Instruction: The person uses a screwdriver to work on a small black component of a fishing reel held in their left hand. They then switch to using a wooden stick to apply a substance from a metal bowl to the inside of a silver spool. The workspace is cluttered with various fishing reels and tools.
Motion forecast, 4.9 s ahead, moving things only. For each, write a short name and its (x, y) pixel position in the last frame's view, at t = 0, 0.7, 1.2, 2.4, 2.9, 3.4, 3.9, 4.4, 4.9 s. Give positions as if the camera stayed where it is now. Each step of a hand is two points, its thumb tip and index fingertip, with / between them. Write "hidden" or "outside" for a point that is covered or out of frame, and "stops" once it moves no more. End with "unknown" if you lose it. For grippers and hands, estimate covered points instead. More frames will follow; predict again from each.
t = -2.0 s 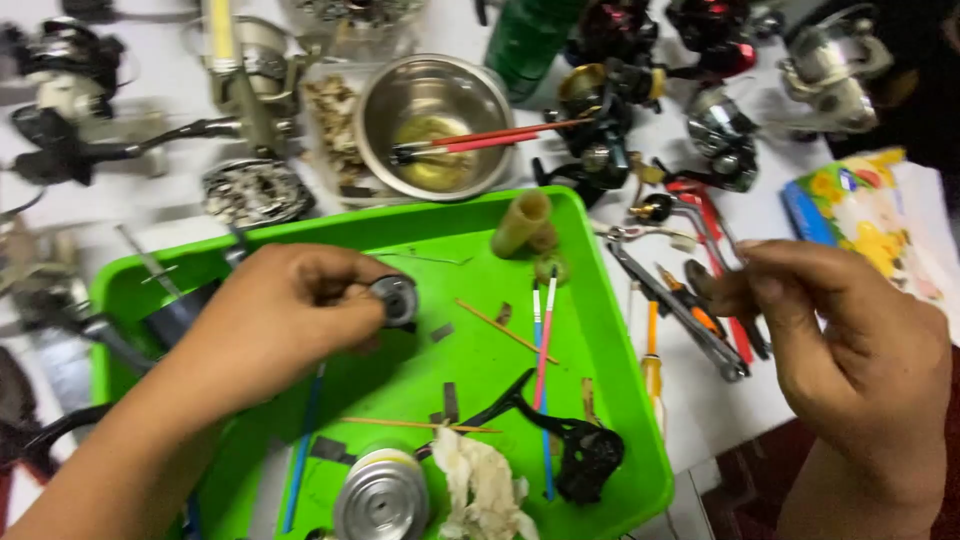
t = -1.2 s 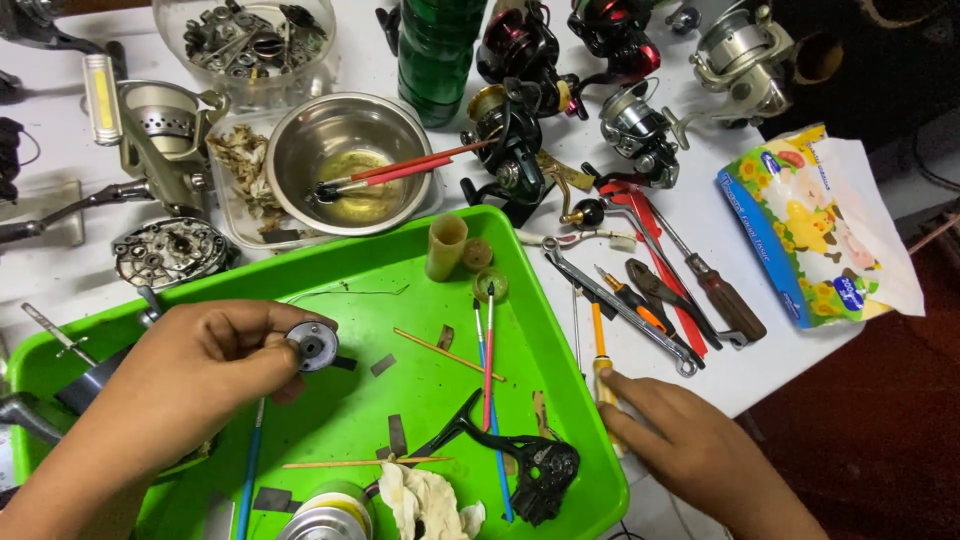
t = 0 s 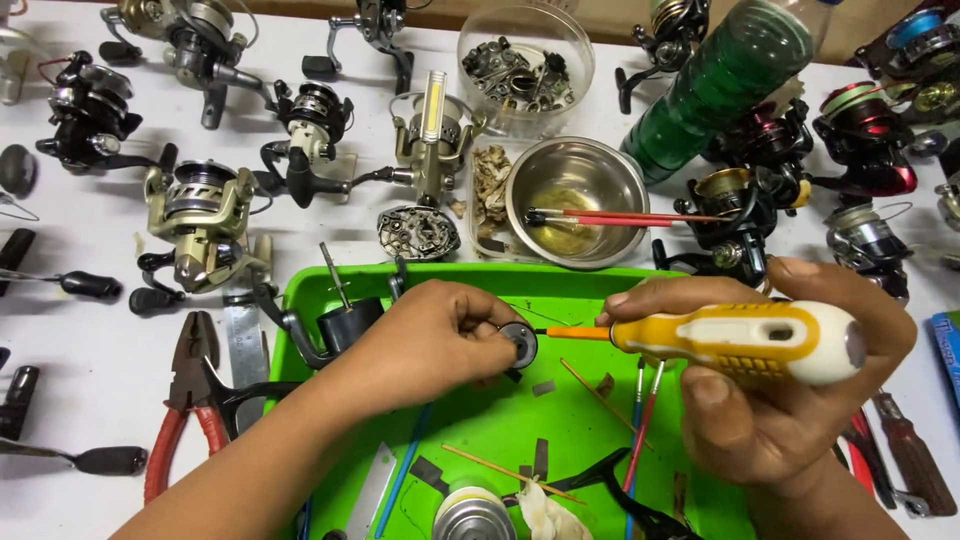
yellow and white screwdriver: (698, 337) (670, 347) (654, 348) (623, 391) (624, 381) (612, 366) (640, 351) (629, 340) (636, 341)
left hand: (509, 351)/(524, 342) (514, 349)/(525, 353) (511, 349)/(524, 354) (515, 356)/(527, 361) (519, 366)/(518, 376) (518, 361)/(515, 370) (514, 354)/(523, 353) stops
right hand: (698, 369)/(781, 295) (669, 385)/(743, 312) (652, 383)/(720, 314) (667, 449)/(682, 385) (654, 433)/(665, 343) (591, 409)/(671, 331) (612, 392)/(705, 325) (713, 398)/(701, 316) (637, 376)/(719, 340)

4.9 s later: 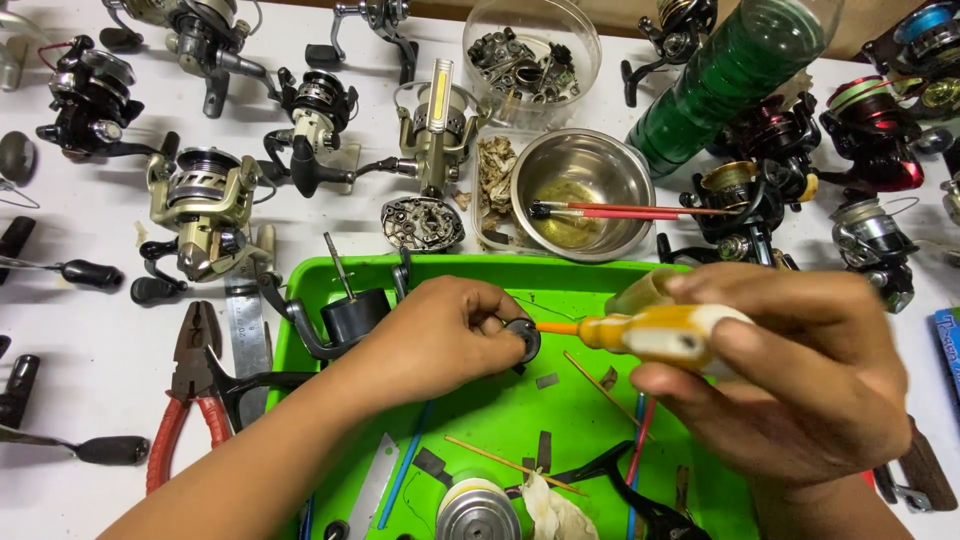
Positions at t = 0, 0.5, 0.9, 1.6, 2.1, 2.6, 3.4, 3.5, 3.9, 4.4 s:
small round black reel component: (523, 339) (523, 339) (520, 330) (520, 323) (519, 323) (520, 324) (521, 320) (521, 320) (522, 323) (514, 291)
yellow and white screwdriver: (645, 333) (637, 338) (635, 342) (634, 315) (638, 327) (645, 322) (646, 324) (645, 317) (667, 308) (612, 274)
left hand: (516, 345)/(525, 341) (518, 345)/(523, 344) (518, 337)/(522, 338) (515, 332)/(520, 332) (515, 332)/(523, 329) (515, 332)/(523, 326) (516, 330)/(526, 315) (517, 331)/(527, 321) (519, 335)/(529, 321) (494, 308)/(521, 293)
right hand: (645, 369)/(731, 332) (633, 383)/(695, 346) (616, 370)/(731, 356) (659, 346)/(723, 292) (619, 353)/(719, 314) (627, 353)/(692, 317) (624, 350)/(700, 315) (642, 355)/(709, 304) (651, 329)/(755, 266) (585, 290)/(597, 234)

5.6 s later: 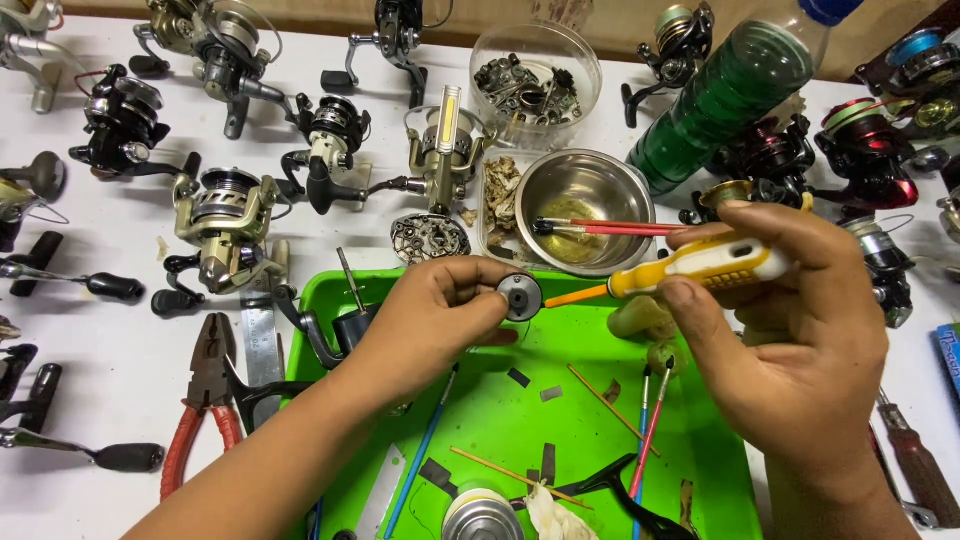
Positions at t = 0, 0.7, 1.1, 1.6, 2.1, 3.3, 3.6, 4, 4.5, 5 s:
small round black reel component: (519, 297) (510, 278) (514, 282) (512, 280) (503, 272) (483, 246) (482, 245) (460, 228) (454, 225) (449, 222)
yellow and white screwdriver: (672, 272) (720, 255) (720, 253) (719, 259) (727, 261) (718, 263) (716, 263) (672, 292) (663, 324) (660, 321)
left hand: (516, 297)/(536, 291) (502, 281)/(527, 272) (507, 283)/(526, 272) (504, 284)/(524, 267) (490, 283)/(522, 261) (475, 261)/(499, 238) (476, 259)/(500, 240) (452, 244)/(471, 226) (447, 239)/(467, 227) (441, 233)/(463, 221)
right hand: (669, 281)/(734, 215) (745, 248)/(827, 189) (750, 247)/(833, 191) (744, 256)/(829, 197) (763, 256)/(845, 196) (743, 273)/(842, 244) (739, 271)/(839, 243) (676, 344)/(767, 319) (663, 365)/(752, 394) (659, 361)/(749, 392)

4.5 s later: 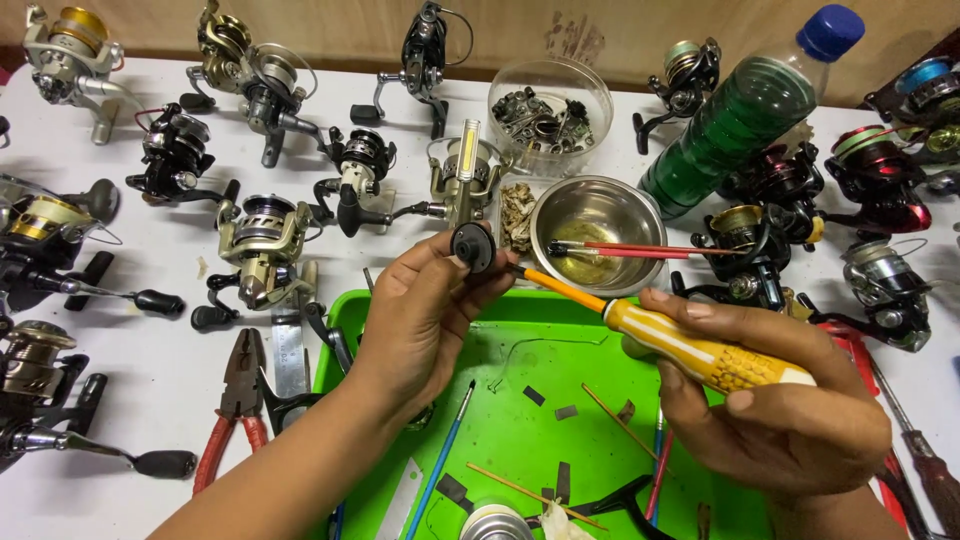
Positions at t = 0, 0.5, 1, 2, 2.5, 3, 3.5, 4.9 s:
small round black reel component: (473, 247) (468, 244) (467, 243) (468, 243) (495, 267) (516, 304) (518, 308) (525, 321)
yellow and white screwdriver: (670, 341) (667, 338) (655, 357) (655, 351) (740, 336) (690, 348) (670, 349) (661, 367)
left hand: (466, 260)/(485, 249) (461, 254)/(481, 243) (459, 254)/(477, 243) (460, 258)/(476, 243) (487, 281)/(492, 254) (517, 311)/(506, 305) (519, 319)/(509, 309) (520, 329)/(539, 305)
right hand: (671, 381)/(755, 408) (668, 376)/(752, 406) (654, 399)/(725, 434) (657, 399)/(722, 429) (770, 358)/(883, 380) (716, 369)/(819, 336) (683, 367)/(775, 339) (648, 396)/(758, 379)

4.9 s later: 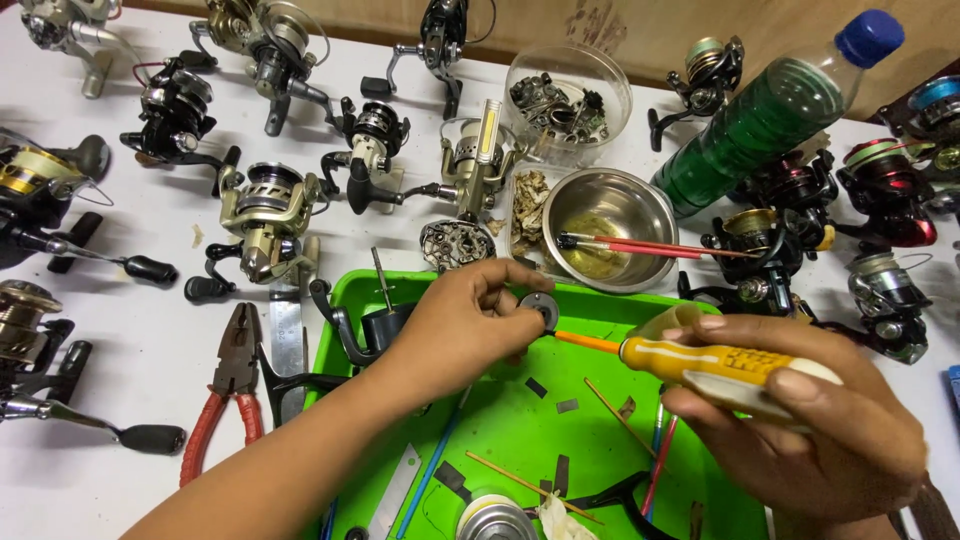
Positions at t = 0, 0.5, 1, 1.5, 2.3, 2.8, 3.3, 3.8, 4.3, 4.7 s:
small round black reel component: (538, 312) (542, 332) (545, 343) (544, 330) (538, 331) (544, 337) (544, 340) (540, 335) stops
yellow and white screwdriver: (690, 366) (674, 381) (682, 380) (670, 321) (661, 326) (666, 329) (632, 317) (653, 317) (651, 305) (658, 293)
left hand: (534, 320)/(553, 296) (546, 337)/(542, 330) (548, 344)/(542, 338) (541, 330)/(541, 326) (542, 327)/(537, 336) (547, 333)/(544, 342) (550, 336)/(557, 335) (543, 328)/(549, 332) stops
right hand: (670, 394)/(800, 383) (671, 419)/(783, 397) (672, 419)/(761, 380) (665, 359)/(746, 279) (637, 361)/(745, 292) (666, 362)/(739, 298) (639, 345)/(650, 276) (688, 347)/(675, 281) (672, 329)/(681, 260) (681, 311)/(697, 231)

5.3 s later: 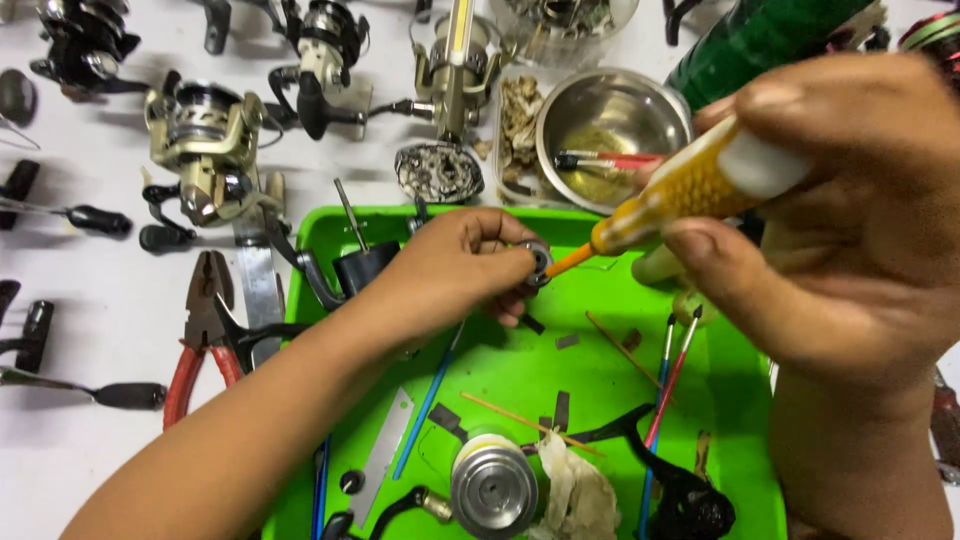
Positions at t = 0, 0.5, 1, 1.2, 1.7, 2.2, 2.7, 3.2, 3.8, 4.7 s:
small round black reel component: (534, 262) (535, 262) (534, 260) (534, 259) (533, 256) (537, 256) (525, 219) (531, 196) (467, 183) (462, 180)
yellow and white screwdriver: (675, 199) (670, 187) (673, 197) (661, 205) (656, 211) (671, 198) (709, 172) (766, 158) (650, 184) (619, 195)
left hand: (538, 258)/(544, 260) (537, 254)/(546, 259) (538, 254)/(541, 259) (536, 253)/(538, 255) (535, 254)/(539, 257) (535, 251)/(542, 255) (514, 215)/(562, 200) (523, 190)/(549, 199) (452, 137)/(485, 185) (440, 149)/(477, 183)
right hand: (686, 228)/(790, 104) (651, 225)/(786, 78) (649, 238)/(791, 106) (670, 246)/(739, 123) (679, 245)/(731, 145) (716, 231)/(763, 129) (777, 196)/(871, 102) (854, 176)/outside (716, 207)/(698, 152) (632, 220)/(614, 169)

